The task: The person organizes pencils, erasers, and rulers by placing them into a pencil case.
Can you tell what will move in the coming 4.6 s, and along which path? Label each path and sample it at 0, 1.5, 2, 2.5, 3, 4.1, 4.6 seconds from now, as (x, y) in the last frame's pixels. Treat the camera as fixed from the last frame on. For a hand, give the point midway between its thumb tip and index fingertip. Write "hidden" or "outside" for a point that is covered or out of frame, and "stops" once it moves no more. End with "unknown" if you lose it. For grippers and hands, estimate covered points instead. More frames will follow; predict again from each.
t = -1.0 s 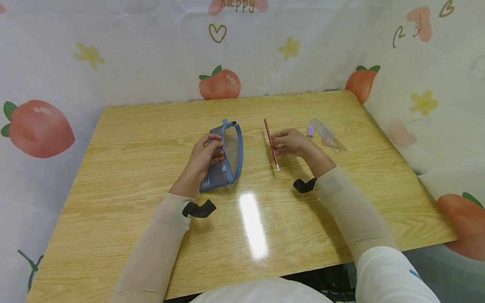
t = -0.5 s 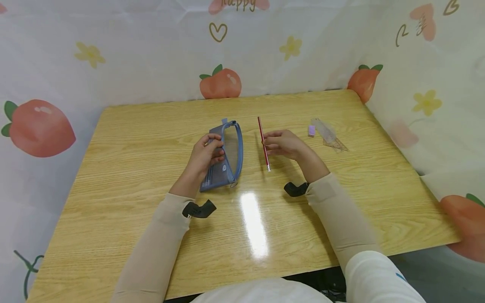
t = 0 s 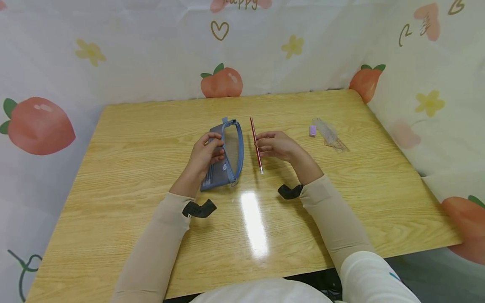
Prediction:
red pencil: (256, 146) (238, 149) (237, 150) (234, 150) hidden hidden hidden
right hand: (254, 140) (235, 144) stops

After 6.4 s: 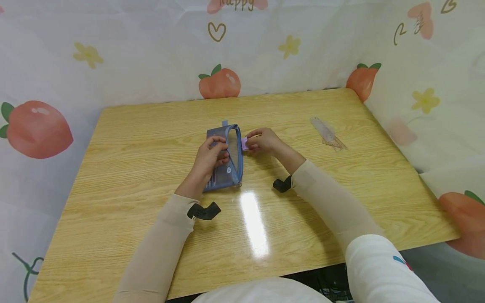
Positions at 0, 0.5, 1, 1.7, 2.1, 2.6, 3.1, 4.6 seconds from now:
purple eraser: (245, 144) (239, 148) (236, 150) stops
translucent protractor: (323, 130) (323, 130) (323, 130) (323, 130) (323, 130) (323, 128) (323, 129) (313, 131)
right hand: (244, 141) (237, 145) (234, 146) (249, 137) (309, 119) (324, 129) (327, 125) (319, 124)

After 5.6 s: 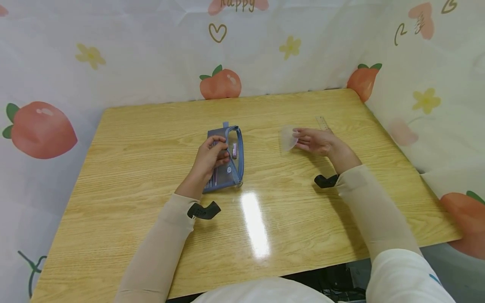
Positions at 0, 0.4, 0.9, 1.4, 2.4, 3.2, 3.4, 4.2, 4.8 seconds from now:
translucent protractor: (288, 141) (277, 143) (261, 149) (250, 151) (240, 154) (235, 154) stops
right hand: (293, 131) (282, 135) (266, 141) (256, 145) (245, 147) (240, 149) (250, 145) (328, 131) (328, 134)

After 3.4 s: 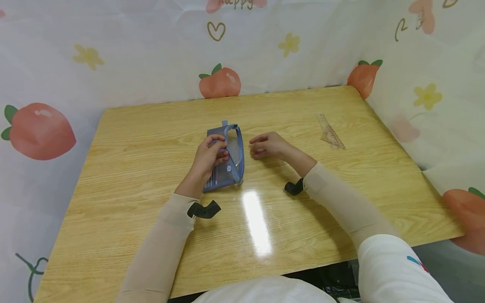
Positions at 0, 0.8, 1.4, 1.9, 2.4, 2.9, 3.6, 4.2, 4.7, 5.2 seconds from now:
clear straight ruler: (327, 130) (328, 129) (328, 129) (328, 128) (322, 130) (311, 132) (285, 138) (267, 144) (255, 149) (250, 152)
right hand: (250, 144) (328, 129) (328, 131) (330, 127) (323, 124) (310, 123) (285, 130) (267, 135) (256, 141) (250, 145)

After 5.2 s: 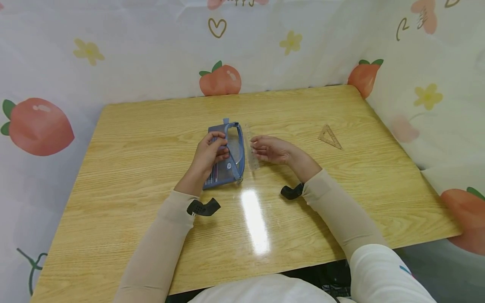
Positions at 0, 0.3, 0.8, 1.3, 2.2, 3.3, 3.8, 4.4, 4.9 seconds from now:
clear straight ruler: (252, 150) (248, 151) (238, 152) (235, 151) hidden hidden hidden hidden hidden
clear brownish triangle ruler: (329, 137) (329, 137) (329, 137) (329, 137) hidden (325, 137) (317, 139) (296, 145) (273, 145)
right hand: (251, 143) (248, 143) (239, 146) (236, 148) unknown

